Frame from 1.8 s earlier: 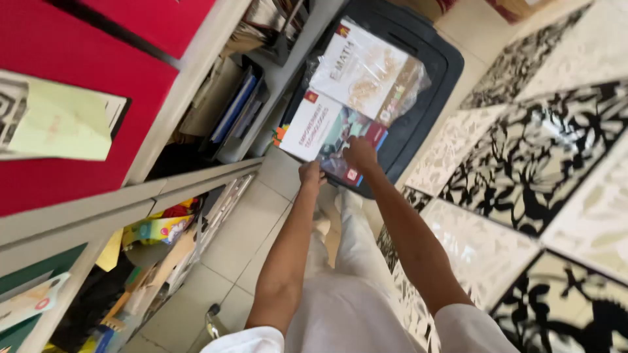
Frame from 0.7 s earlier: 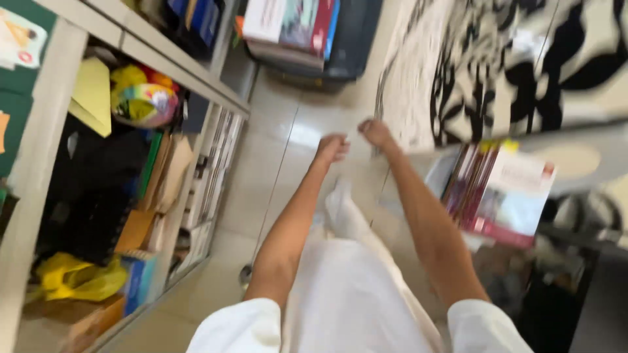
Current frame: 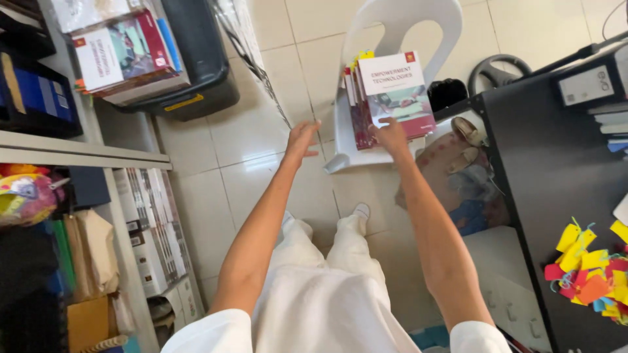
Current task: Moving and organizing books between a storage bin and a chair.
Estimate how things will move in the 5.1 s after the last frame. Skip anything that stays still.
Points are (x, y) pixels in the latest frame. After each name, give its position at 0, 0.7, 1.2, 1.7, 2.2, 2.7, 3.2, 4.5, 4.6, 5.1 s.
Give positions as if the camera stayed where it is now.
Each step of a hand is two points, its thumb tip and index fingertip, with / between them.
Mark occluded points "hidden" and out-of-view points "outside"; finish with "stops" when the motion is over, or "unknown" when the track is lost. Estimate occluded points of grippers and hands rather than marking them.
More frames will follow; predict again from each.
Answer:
Empowerment Technologies textbook: (396, 96) (409, 71) (403, 81) (392, 80) (392, 76) (389, 87) (347, 117) (120, 116) (107, 107) (75, 55)
left hand: (318, 125)/(309, 125) (371, 101)/(365, 102) (373, 104)/(371, 106) (392, 99)/(385, 101) (379, 95)/(361, 92) (382, 113)/(376, 104) (342, 141)/(331, 133) (134, 146)/(133, 147) (122, 136)/(123, 138) (99, 94)/(103, 99)
right hand: (371, 129)/(380, 122) (424, 90)/(429, 86) (416, 101)/(426, 93) (401, 108)/(412, 97) (402, 106)/(411, 98) (409, 87)/(413, 91) (369, 107)/(365, 105) (119, 95)/(123, 81) (102, 83)/(105, 68) (68, 40)/(74, 28)

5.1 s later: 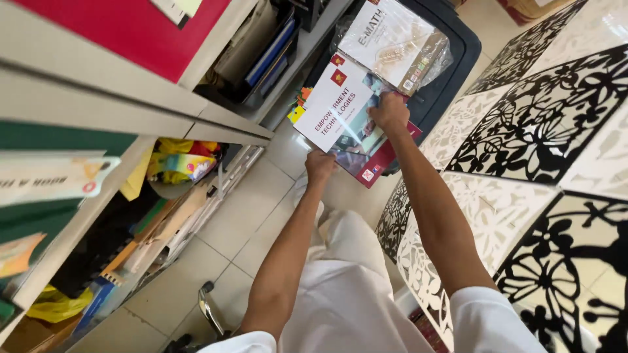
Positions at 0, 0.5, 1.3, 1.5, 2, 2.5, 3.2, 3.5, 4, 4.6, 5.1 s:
Empowerment Technologies textbook: (355, 120) (351, 104) (347, 102) (348, 103) (351, 111) (344, 92) stops
Empowerment Technologies textbook: (517, 341) (517, 341) (517, 341) (517, 341) (517, 341) (517, 341) (517, 341) (517, 341) (497, 342) (475, 343) (476, 336)
left hand: (334, 154)/(331, 158) (341, 120)/(340, 120) (351, 106)/(341, 104) (351, 111)/(341, 111) (323, 162)/(326, 160) (325, 224)/(329, 216) (374, 299)/(379, 298) (424, 341)/(426, 340) outside outside outside
right hand: (367, 111)/(378, 104) (370, 74)/(377, 71) (360, 92)/(363, 75) (364, 99)/(367, 81) (369, 146)/(375, 143) (360, 211)/(365, 206) (411, 304)/(412, 295) outside/(462, 351) outside outside outside

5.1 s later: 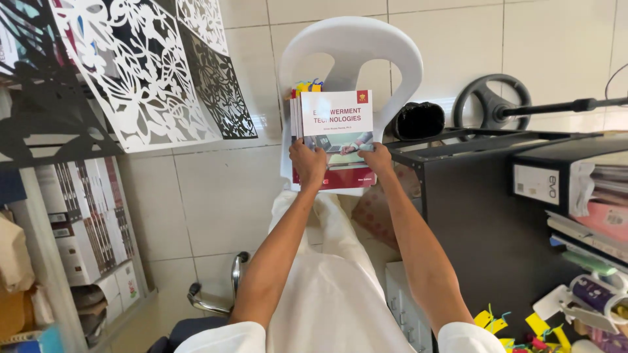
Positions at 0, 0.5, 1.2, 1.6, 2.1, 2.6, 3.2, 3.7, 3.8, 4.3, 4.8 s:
Empowerment Technologies textbook: (338, 139) (337, 146) (263, 193) (168, 203) (53, 138) outside outside outside outside outside outside
left hand: (317, 149)/(301, 139) (309, 163)/(301, 153) (233, 243)/(226, 225) (148, 258)/(131, 240) (5, 195)/outside outside outside outside outside outside outside
right hand: (359, 153)/(370, 146) (357, 160)/(367, 146) (276, 213)/(279, 181) (174, 221)/(169, 195) (39, 151)/(29, 125) outside outside outside outside outside outside

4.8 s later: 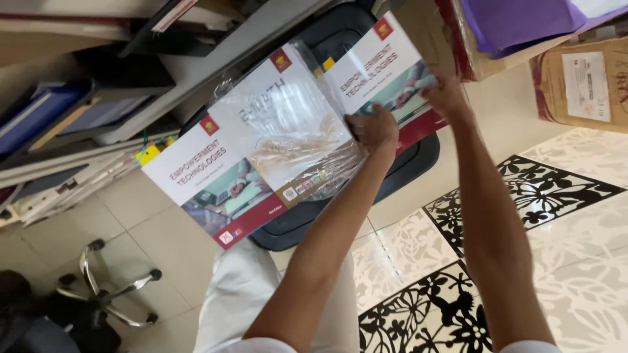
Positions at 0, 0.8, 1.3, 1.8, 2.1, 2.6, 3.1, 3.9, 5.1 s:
Empowerment Technologies textbook: (388, 88) (366, 93) (439, 216) (439, 216) (439, 216) (439, 216) (439, 216) hidden hidden
left hand: (376, 103)/(344, 117) (377, 132)/(380, 125) (326, 207)/(329, 190) (262, 304)/(272, 298) outside/(246, 352) outside outside outside outside
right hand: (421, 92)/(415, 77) (399, 104)/(432, 79) (384, 200)/(393, 188) (300, 330)/(311, 319) outside outside outside outside outside

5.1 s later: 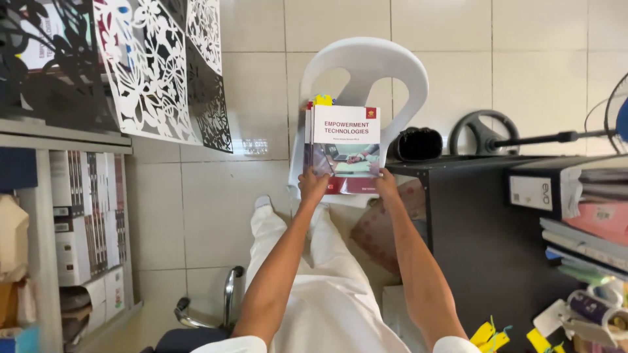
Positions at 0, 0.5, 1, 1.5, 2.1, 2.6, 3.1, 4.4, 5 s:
Empowerment Technologies textbook: (345, 149) (347, 140) (348, 139) (310, 166) (181, 194) (52, 160) outside outside outside
left hand: (329, 175)/(309, 166) (319, 162)/(312, 158) (327, 160)/(322, 148) (282, 194)/(280, 177) (133, 224)/(132, 205) outside outside outside outside
right hand: (371, 177)/(372, 171) (377, 163)/(375, 153) (376, 168)/(375, 164) (326, 172)/(338, 150) (185, 205)/(188, 183) (52, 168)/(56, 148) outside outside outside

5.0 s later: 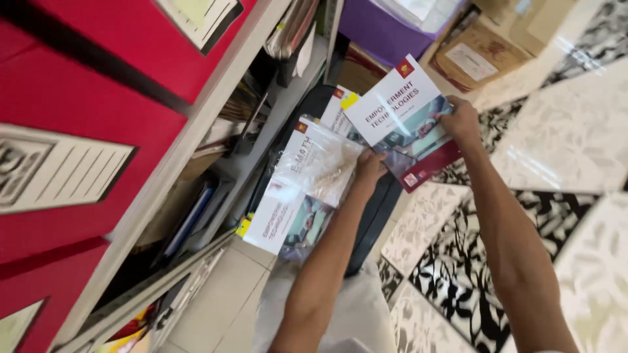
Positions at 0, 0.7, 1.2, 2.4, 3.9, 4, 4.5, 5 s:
Empowerment Technologies textbook: (407, 123) (361, 116) (354, 135) (395, 149) stops
left hand: (384, 154)/(383, 150) (360, 123)/(348, 140) (373, 136)/(353, 152) (318, 183)/(324, 179) outside outside outside outside
right hand: (435, 119)/(440, 104) (373, 105)/(375, 97) (370, 124)/(366, 111) (418, 176)/(414, 171) outside outside outside outside

